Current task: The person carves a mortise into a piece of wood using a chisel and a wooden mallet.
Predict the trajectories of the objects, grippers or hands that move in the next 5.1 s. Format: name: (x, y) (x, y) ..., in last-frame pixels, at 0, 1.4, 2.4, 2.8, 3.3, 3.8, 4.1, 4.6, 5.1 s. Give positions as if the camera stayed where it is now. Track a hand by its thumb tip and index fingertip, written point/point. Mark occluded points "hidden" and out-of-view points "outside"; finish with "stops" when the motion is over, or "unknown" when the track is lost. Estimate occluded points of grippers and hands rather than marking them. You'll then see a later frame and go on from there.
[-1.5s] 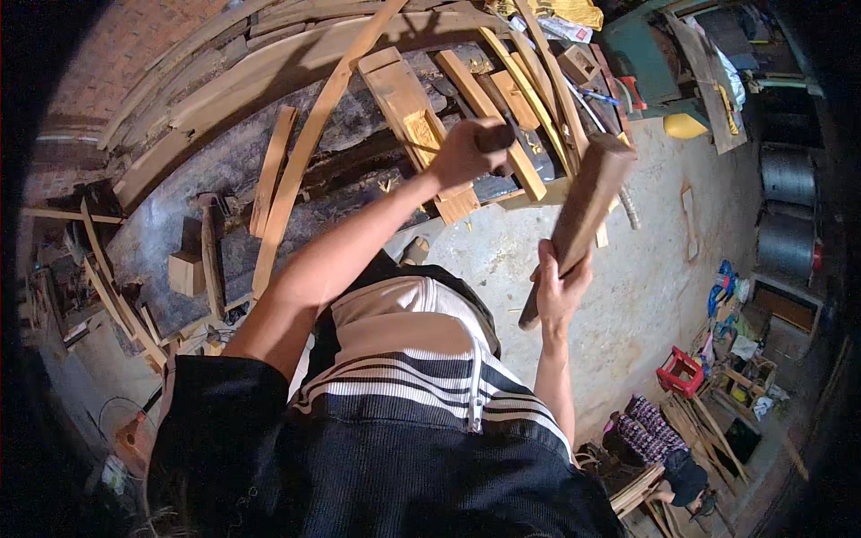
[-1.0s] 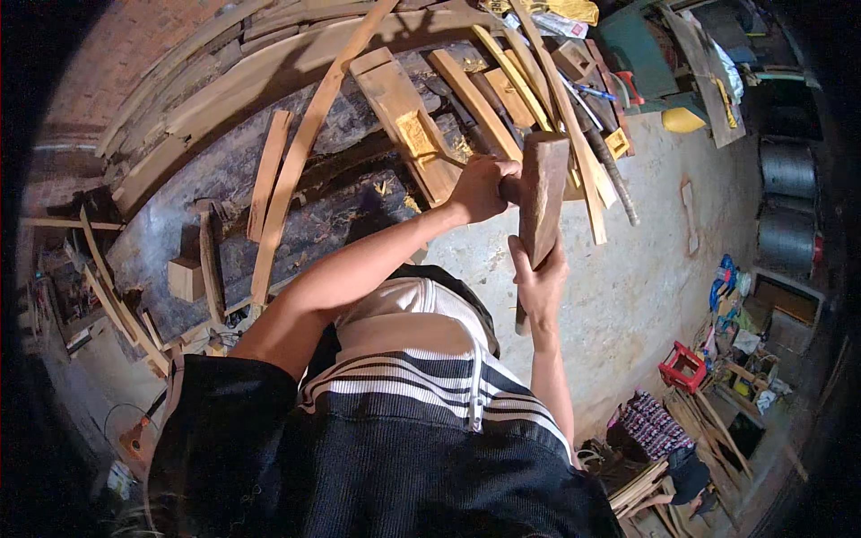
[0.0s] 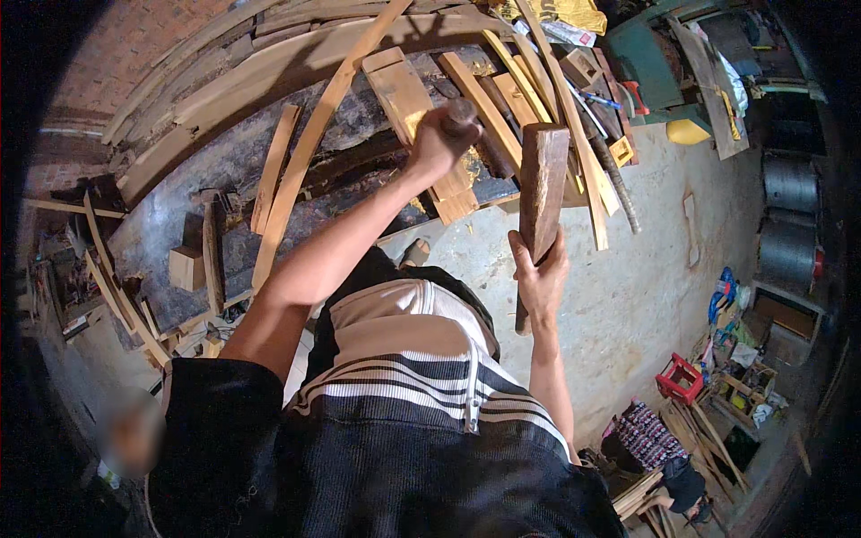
wood-handled chisel: (455, 122) (466, 136) (471, 111) (478, 163) (481, 157) (459, 109) (486, 146) (487, 160) (494, 174)
dark wooden mallet: (540, 215) (553, 209) (553, 222) (531, 204) (548, 220) (539, 220) (592, 204) (599, 210) (598, 221)
left hand: (481, 130)/(475, 124) (506, 147)/(492, 143) (505, 118)/(491, 113) (527, 176)/(517, 168) (510, 157)/(504, 156) (494, 102)/(477, 111) (523, 151)/(512, 150) (525, 170)/(518, 165) (531, 192)/(524, 182)
right hand: (515, 237)/(535, 236) (512, 237)/(540, 232) (524, 240)/(542, 238) (514, 233)/(545, 219) (520, 240)/(543, 239) (516, 242)/(536, 245) (551, 232)/(576, 216) (560, 238)/(575, 228) (547, 242)/(567, 231)

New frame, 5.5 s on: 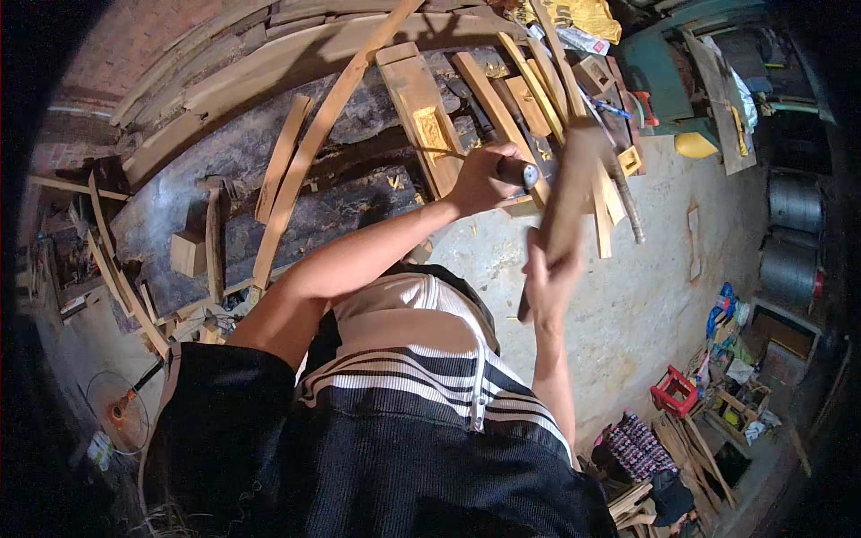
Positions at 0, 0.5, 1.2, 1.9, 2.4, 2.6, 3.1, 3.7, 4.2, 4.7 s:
wood-handled chisel: (491, 165) (422, 88) (493, 135) (500, 135) (496, 134) (497, 135) (396, 99) (333, 173) (301, 207) (275, 190)
dark wooden mallet: (565, 213) (551, 220) (574, 207) (629, 175) (552, 166) (585, 164) (518, 206) (493, 174) (494, 163) (494, 163)
wood block with mortise: (425, 125) (425, 125) (425, 125) (425, 125) (425, 125) (425, 125) (425, 125) (425, 125) (420, 128) (421, 143)
left hand: (519, 177)/(513, 167) (452, 72)/(444, 89) (540, 130)/(522, 127) (537, 132)/(526, 120) (533, 137)/(524, 123) (534, 141)/(526, 125) (419, 83)/(415, 91) (287, 134)/(293, 154) (266, 175)/(271, 193) (236, 157)/(242, 178)
right hand: (522, 234)/(546, 221) (525, 237)/(544, 239) (544, 226)/(564, 223) (577, 201)/(605, 184) (536, 184)/(567, 174) (536, 183)/(573, 170) (503, 233)/(529, 229) (478, 194)/(498, 176) (409, 189)/(456, 151) (425, 188)/(412, 178)

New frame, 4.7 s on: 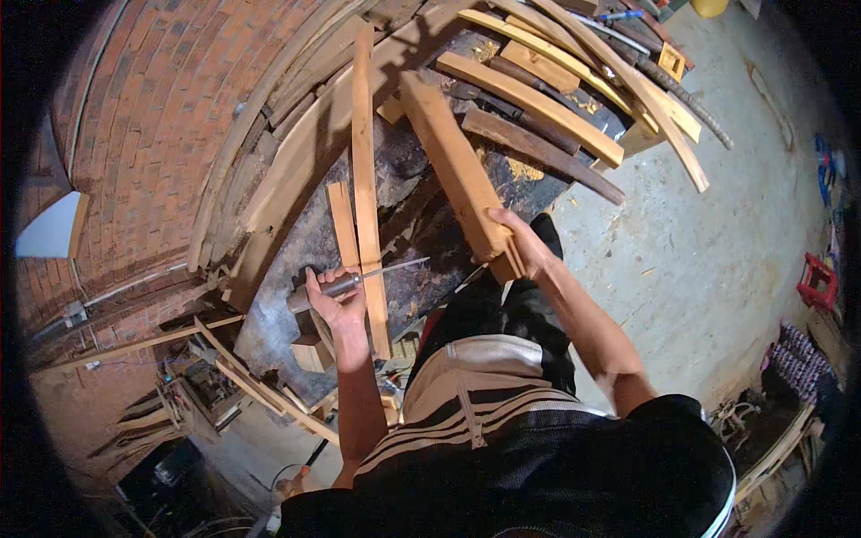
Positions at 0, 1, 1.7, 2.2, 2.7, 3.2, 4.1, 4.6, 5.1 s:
wood-handled chisel: (355, 280) (386, 159) (385, 185) (390, 190) (424, 185) (416, 184) (403, 182) (452, 196) (416, 175)
dark wooden mallet: (541, 151) (541, 151) (532, 155) (526, 143) (528, 161) (385, 223) (556, 212) (449, 201) (522, 201)
left hand: (305, 271)/(320, 286) (353, 130)/(364, 146) (377, 169)/(362, 180) (388, 159)/(393, 170) (449, 157)/(436, 161) (451, 171)/(433, 149) (408, 155)/(411, 167) (483, 180)/(469, 184) (440, 152)/(433, 159)
right hand: (485, 216)/(473, 206) (516, 172)/(530, 140) (534, 171)/(539, 141) (529, 162)/(541, 138) (521, 181)/(543, 133) (445, 251)/(420, 164) (544, 220)/(566, 188) (490, 238)/(498, 147) (520, 231)/(549, 158)

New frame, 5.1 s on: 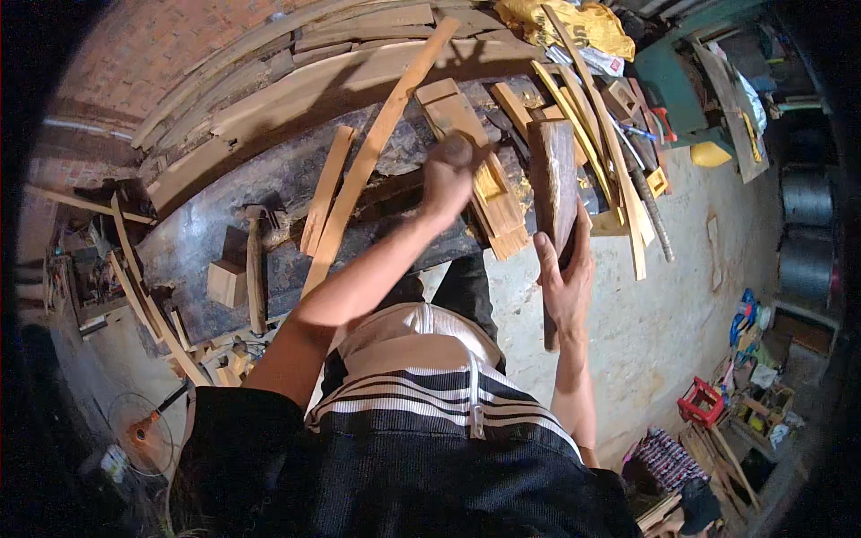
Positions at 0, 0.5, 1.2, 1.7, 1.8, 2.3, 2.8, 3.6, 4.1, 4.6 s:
wood-handled chisel: (457, 156) (458, 148) (493, 174) (432, 141) (428, 141) (499, 174) (475, 141) (512, 179) (508, 183) (453, 135)
dark wooden mallet: (556, 215) (549, 246) (573, 191) (553, 214) (555, 222) (594, 198) (575, 206) (587, 192) (558, 206) (563, 224)
left hand: (490, 150)/(478, 152) (492, 136)/(479, 146) (497, 176)/(498, 173) (449, 120)/(442, 122) (447, 113)/(436, 120) (528, 169)/(512, 175) (508, 146)/(497, 148) (536, 181)/(527, 180) (532, 180)/(527, 177) (483, 124)/(470, 125)
right hand: (537, 237)/(575, 199) (533, 258)/(565, 235) (531, 236)/(591, 170) (541, 232)/(569, 200) (543, 235)/(570, 205) (566, 240)/(603, 204) (559, 232)/(592, 201) (549, 241)/(610, 190) (542, 238)/(581, 197) (551, 238)/(580, 210)

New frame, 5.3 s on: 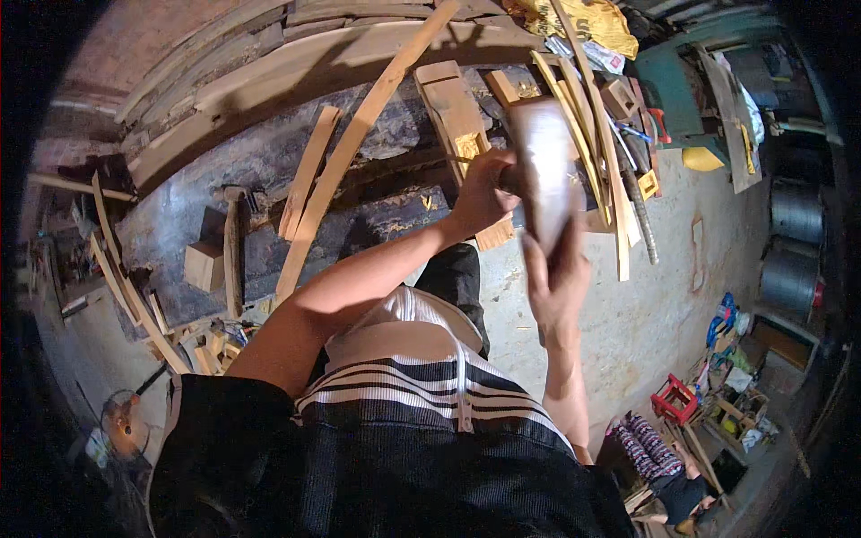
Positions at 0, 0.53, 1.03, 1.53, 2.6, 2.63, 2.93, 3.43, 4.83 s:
wood-handled chisel: (498, 175) (445, 113) (495, 172) (464, 135) (510, 167) (506, 168) (478, 151) (441, 120) (435, 117)
dark wooden mallet: (548, 195) (551, 223) (541, 184) (540, 199) (579, 181) (568, 181) (549, 201) (549, 217) (543, 227)
left hand: (523, 186)/(521, 172) (481, 103)/(464, 109) (526, 185)/(525, 168) (484, 128)/(481, 127) (528, 182)/(523, 171) (521, 181)/(517, 170) (498, 150)/(497, 144) (474, 114)/(460, 115) (470, 110)/(452, 115)
right hand: (526, 238)/(582, 188) (535, 241)/(571, 211) (529, 232)/(585, 178) (518, 230)/(566, 185) (532, 224)/(592, 172) (525, 222)/(582, 170) (534, 220)/(575, 185) (529, 230)/(551, 217) (527, 236)/(560, 210)

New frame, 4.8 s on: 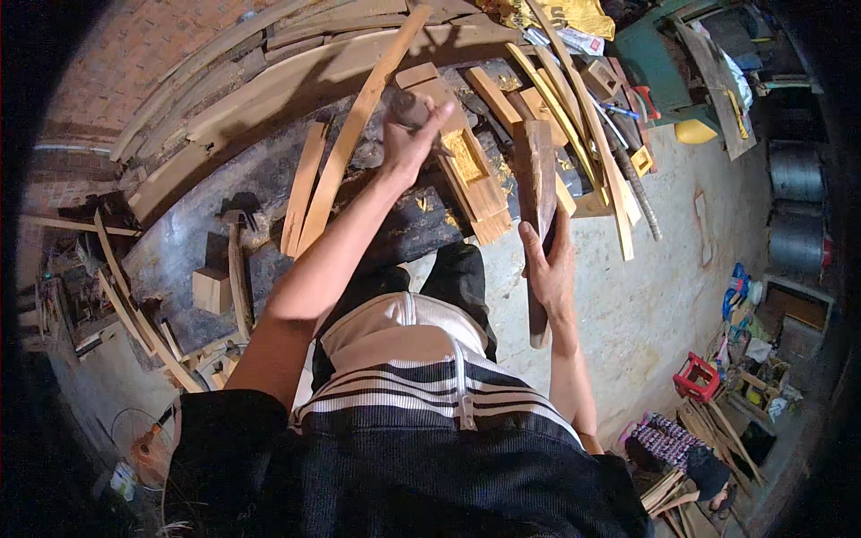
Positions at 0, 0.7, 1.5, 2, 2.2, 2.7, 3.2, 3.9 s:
wood-handled chisel: (417, 118) (435, 133) (455, 150) (429, 142) (407, 128) (479, 167) (432, 127) (482, 169)
dark wooden mallet: (537, 213) (500, 170) (546, 177) (517, 181) (542, 196) (558, 178) (545, 196) (526, 181)
left hand: (450, 107)/(433, 114) (482, 155)/(478, 145) (487, 144)/(474, 146) (459, 135)/(453, 132) (434, 107)/(421, 112) (511, 167)/(498, 164) (471, 123)/(458, 121) (504, 177)/(503, 168)
right hand: (522, 223)/(552, 194) (492, 210)/(532, 149) (514, 225)/(571, 168) (504, 215)/(543, 167) (526, 216)/(563, 179) (521, 231)/(591, 169) (525, 225)/(571, 181) (510, 232)/(563, 168)

